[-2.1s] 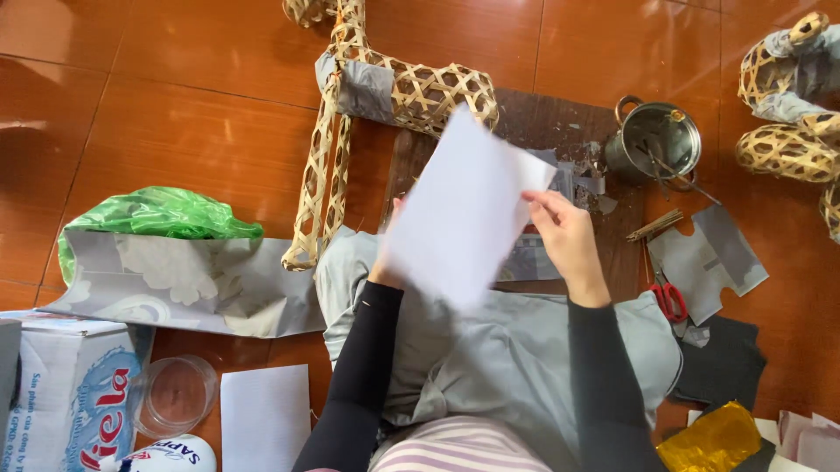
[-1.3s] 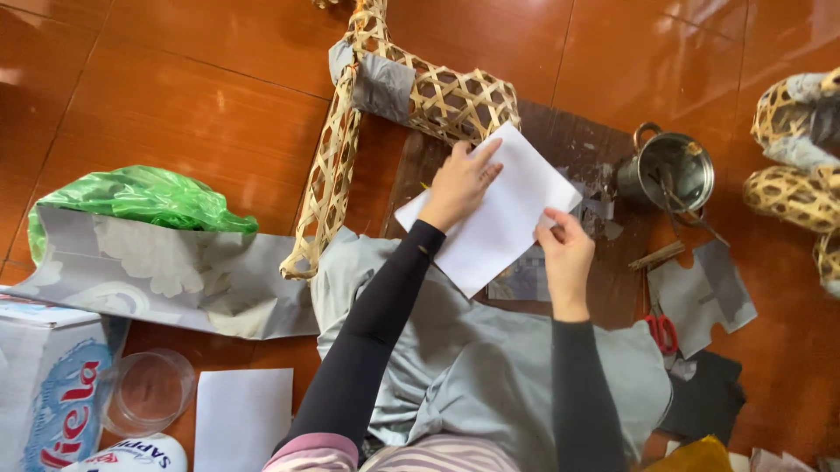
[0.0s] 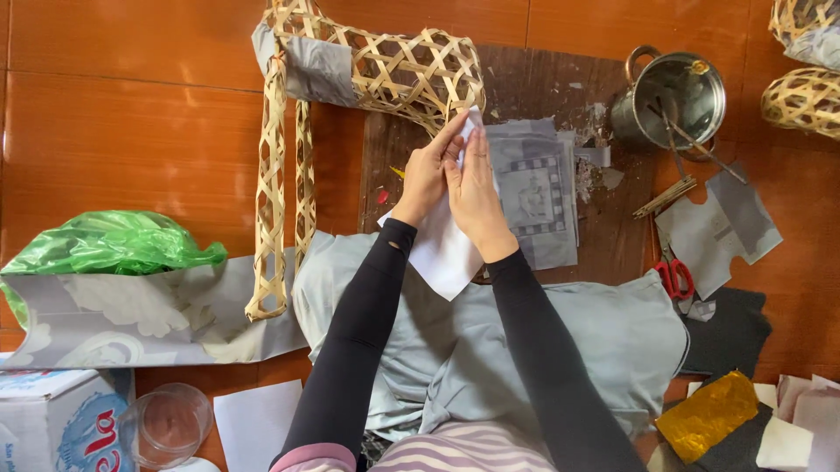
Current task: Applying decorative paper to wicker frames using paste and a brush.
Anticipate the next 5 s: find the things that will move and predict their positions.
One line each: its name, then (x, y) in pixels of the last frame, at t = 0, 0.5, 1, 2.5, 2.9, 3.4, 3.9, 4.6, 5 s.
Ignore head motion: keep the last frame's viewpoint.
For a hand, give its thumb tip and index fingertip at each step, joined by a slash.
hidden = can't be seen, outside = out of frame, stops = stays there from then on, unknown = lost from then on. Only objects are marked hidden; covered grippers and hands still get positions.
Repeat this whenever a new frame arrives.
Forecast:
wicker horse frame: (370, 72) (369, 68) (372, 76) (371, 79) (375, 83) (377, 84) (378, 93) (390, 94) (388, 106)
white paper sheet: (446, 229) (448, 222) (431, 213) (470, 199) (470, 199) (467, 192) (473, 184) (468, 178) (460, 180)
left hand: (461, 140)/(462, 111) (450, 140)/(440, 98) (451, 164)/(436, 139) (479, 198)/(464, 170) (475, 193)/(472, 186) (459, 204)/(482, 206) (466, 197)/(481, 200) (463, 194)/(478, 199) (456, 192)/(469, 200)
right hand: (449, 161)/(477, 128) (450, 157)/(481, 124) (450, 161)/(491, 129) (513, 112)/(498, 148) (472, 236)/(484, 217) (477, 237)/(471, 216) (507, 259)/(502, 252) (463, 265)/(456, 272) (521, 260)/(522, 234)

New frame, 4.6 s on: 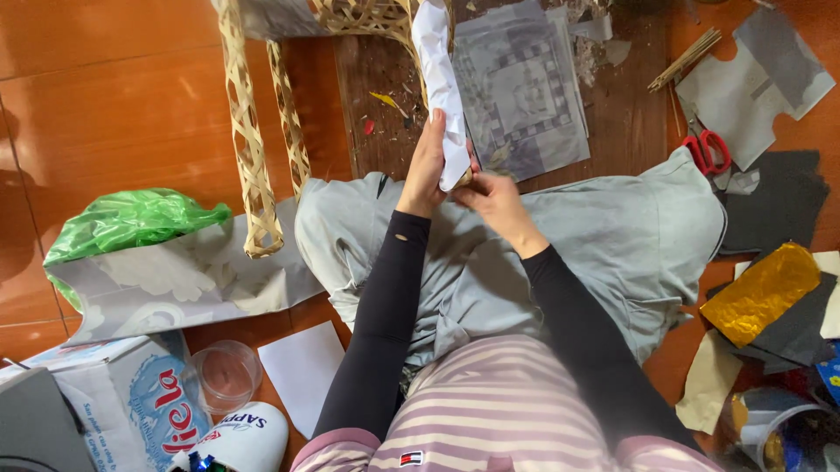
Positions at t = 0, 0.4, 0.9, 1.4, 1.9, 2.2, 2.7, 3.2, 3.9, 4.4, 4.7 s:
wicker horse frame: (331, 13) (334, 28) (334, 30) (272, 122) (319, 7) outside outside outside (314, 4) (334, 16) (337, 25)
white paper sheet: (442, 94) (433, 98) (433, 98) (434, 98) (440, 92) (453, 88) (422, 11) (466, 174) (468, 188) (479, 187) (479, 211)
grey patterned paper sheet: (520, 94) (520, 94) (520, 94) (520, 94) (523, 68) (570, 197) (428, 151) (426, 95) (414, 95) (435, 101) (421, 129)
left hand: (438, 111)/(458, 115) (430, 111)/(449, 118) (428, 111)/(449, 117) (426, 111)/(447, 118) (436, 111)/(458, 122) (450, 106)/(473, 116) (402, 133)/(436, 107) (402, 144)/(427, 119) (443, 148)/(456, 123) (464, 166)/(469, 146) (350, 169)/(363, 149)
right hand: (456, 190)/(451, 199) (527, 177)/(524, 149) (562, 166)/(552, 132) (510, 204)/(498, 184) (586, 121)/(594, 116) (565, 224)/(552, 213) (425, 4)/(424, 1) outside (416, 48)/(450, 35) (414, 62)/(458, 24) (430, 85)/(466, 53)

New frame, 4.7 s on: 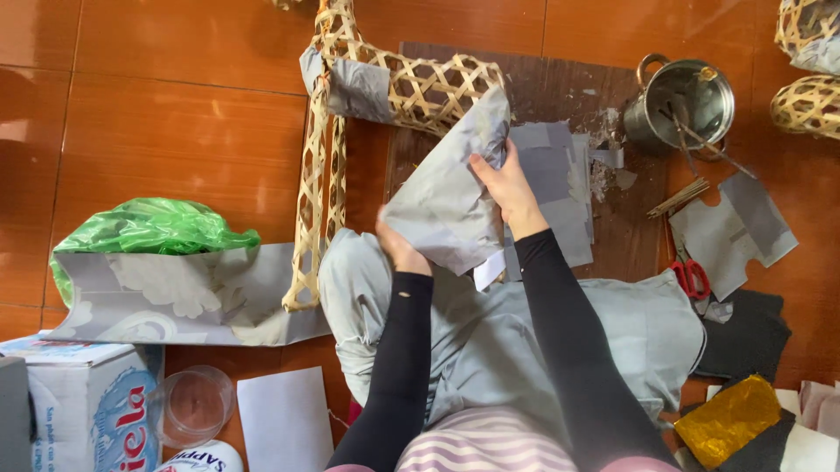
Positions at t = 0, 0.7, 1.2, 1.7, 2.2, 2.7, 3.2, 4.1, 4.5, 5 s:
wicker horse frame: (400, 92) (377, 105) (375, 105) (371, 99) (376, 105) (371, 104) (373, 107) (384, 103) (379, 101) (376, 107)
white paper sheet: (490, 271) (474, 287) (475, 279) (487, 267) (489, 276) (490, 271) (490, 272) (494, 269) (488, 275) (490, 275)
grey patterned paper sheet: (453, 190) (444, 190) (471, 164) (475, 155) (485, 161) (476, 173) (484, 181) (481, 178) (471, 141) (474, 175)
left hand: (377, 211)/(392, 196) (481, 169)/(459, 142) (494, 171)/(446, 136) (491, 159)/(470, 141) (495, 161)/(485, 154) (484, 164)/(485, 161) (485, 165)/(485, 161) (464, 200)/(501, 204) (469, 206)/(487, 206) (446, 188)/(415, 167)
right hand: (470, 156)/(500, 137) (477, 169)/(477, 151) (504, 170)/(474, 175) (486, 213)/(508, 179) (488, 274)/(494, 216) (517, 205)/(509, 196) (547, 166)/(543, 174) (497, 156)/(514, 137) (464, 187)/(503, 129) (464, 223)/(510, 179)

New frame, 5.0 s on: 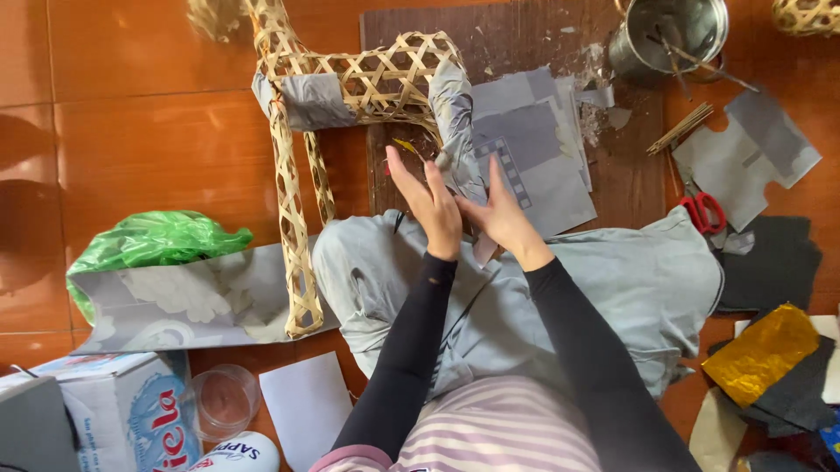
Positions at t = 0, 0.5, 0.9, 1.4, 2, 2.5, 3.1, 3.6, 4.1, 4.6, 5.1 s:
wicker horse frame: (354, 92) (346, 92) (346, 89) (340, 78) (263, 15) stops
white paper sheet: (484, 248) (482, 246) (480, 235) (470, 226) (385, 146) stops
grey patterned paper sheet: (458, 147) (453, 137) (453, 136) (447, 129) (362, 54) stops
grey patterned paper sheet: (530, 157) (530, 157) (530, 157) (530, 157) (530, 157) (480, 135) (493, 140) (499, 134) (497, 140) (480, 144) (481, 148)
wooden stick paste brush: (696, 63) (696, 63) (696, 63) (696, 63) (696, 63) (696, 63) (696, 63) (651, 38) (649, 56) (514, 124) (458, 219)
left hand: (429, 164)/(397, 148) (454, 125)/(469, 124) (431, 121)/(470, 125) (404, 120)/(453, 114) (426, 167)/(435, 168) (484, 187)/(480, 184) (450, 174)/(459, 174) (461, 177)/(462, 171) (460, 183)/(458, 173) (460, 186)/(464, 180) (453, 177)/(458, 180)
right hand: (456, 198)/(499, 146) (457, 218)/(463, 163) (463, 235)/(471, 194) (462, 237)/(460, 213) (471, 182)/(486, 151) (480, 186)/(499, 158) (661, 62)/(678, 45) (644, 78)/(662, 72) (647, 105)/(634, 107) (543, 171)/(535, 140) (488, 272)/(483, 238)

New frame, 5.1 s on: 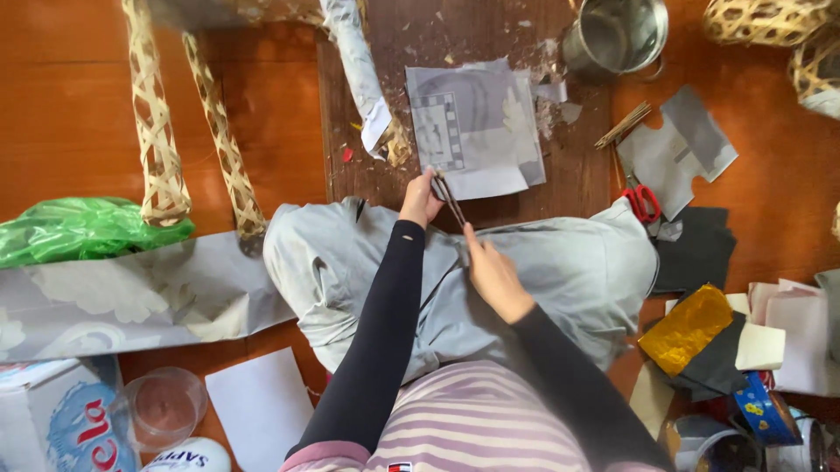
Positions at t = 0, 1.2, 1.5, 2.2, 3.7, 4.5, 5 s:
wicker horse frame: (239, 10) (239, 10) (239, 10) (239, 10) outside (436, 16) (430, 30)
white paper sheet: (375, 126) (375, 126) (375, 126) (375, 126) (386, 89) (530, 114) (622, 131)
grey patterned paper sheet: (354, 52) (354, 52) (354, 52) (354, 52) outside (571, 25) (568, 51)
grey patterned paper sheet: (466, 134) (461, 136) (460, 137) (461, 145) (557, 196) (555, 257) (417, 155)
wooden stick paste brush: (451, 203) (437, 108) (540, 112) (525, 121) (612, 75) stops
left hand: (431, 164)/(437, 167) (424, 175)/(431, 172) (424, 176)/(432, 173) (421, 175)/(431, 175) (173, 81)/(194, 88) (472, 201)/(467, 184) (380, 142)/(374, 126)
right hand: (476, 258)/(471, 223) (455, 142)/(450, 137) (539, 157)/(528, 161) (540, 158)/(532, 163) (574, 234)/(577, 221) (512, 184)/(500, 190) (360, 67)/(378, 64)

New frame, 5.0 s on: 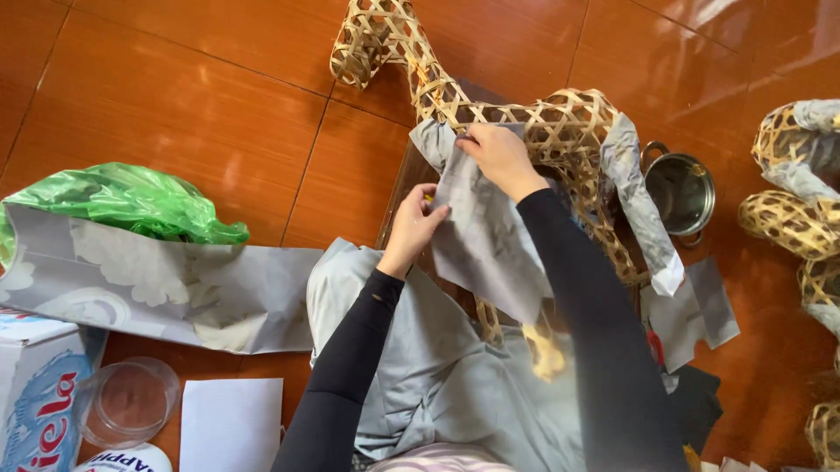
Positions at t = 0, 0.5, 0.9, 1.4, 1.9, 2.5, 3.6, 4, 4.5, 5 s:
wicker horse frame: (528, 134) (516, 124) (516, 124) (516, 124) (518, 130) (521, 131) (537, 139) (542, 134) (534, 140) (563, 138)
grey patterned paper sheet: (635, 194) (626, 189) (626, 189) (626, 189) (625, 188) (626, 189) (636, 194) (642, 182) (636, 196) (655, 183)
grey patterned paper sheet: (488, 236) (467, 226) (481, 207) (456, 217) (457, 215) (460, 210) (463, 192) (476, 189) (468, 192) (494, 182)
left hand: (449, 208)/(445, 190) (449, 151)/(444, 143) (448, 154)/(451, 123) (445, 153)/(448, 121) (465, 172)/(434, 140) (458, 174)/(428, 142) (475, 265)/(502, 267) (446, 233)/(447, 218) (479, 187)/(487, 188) (430, 180)/(420, 174)
right hand: (458, 142)/(472, 144) (436, 123)/(449, 117) (444, 172)/(445, 134) (448, 198)/(454, 171) (447, 195)/(457, 180) (508, 254)/(497, 273) (457, 229)/(460, 191) (500, 245)/(499, 214) (500, 269)/(482, 267) (560, 301)/(524, 256)

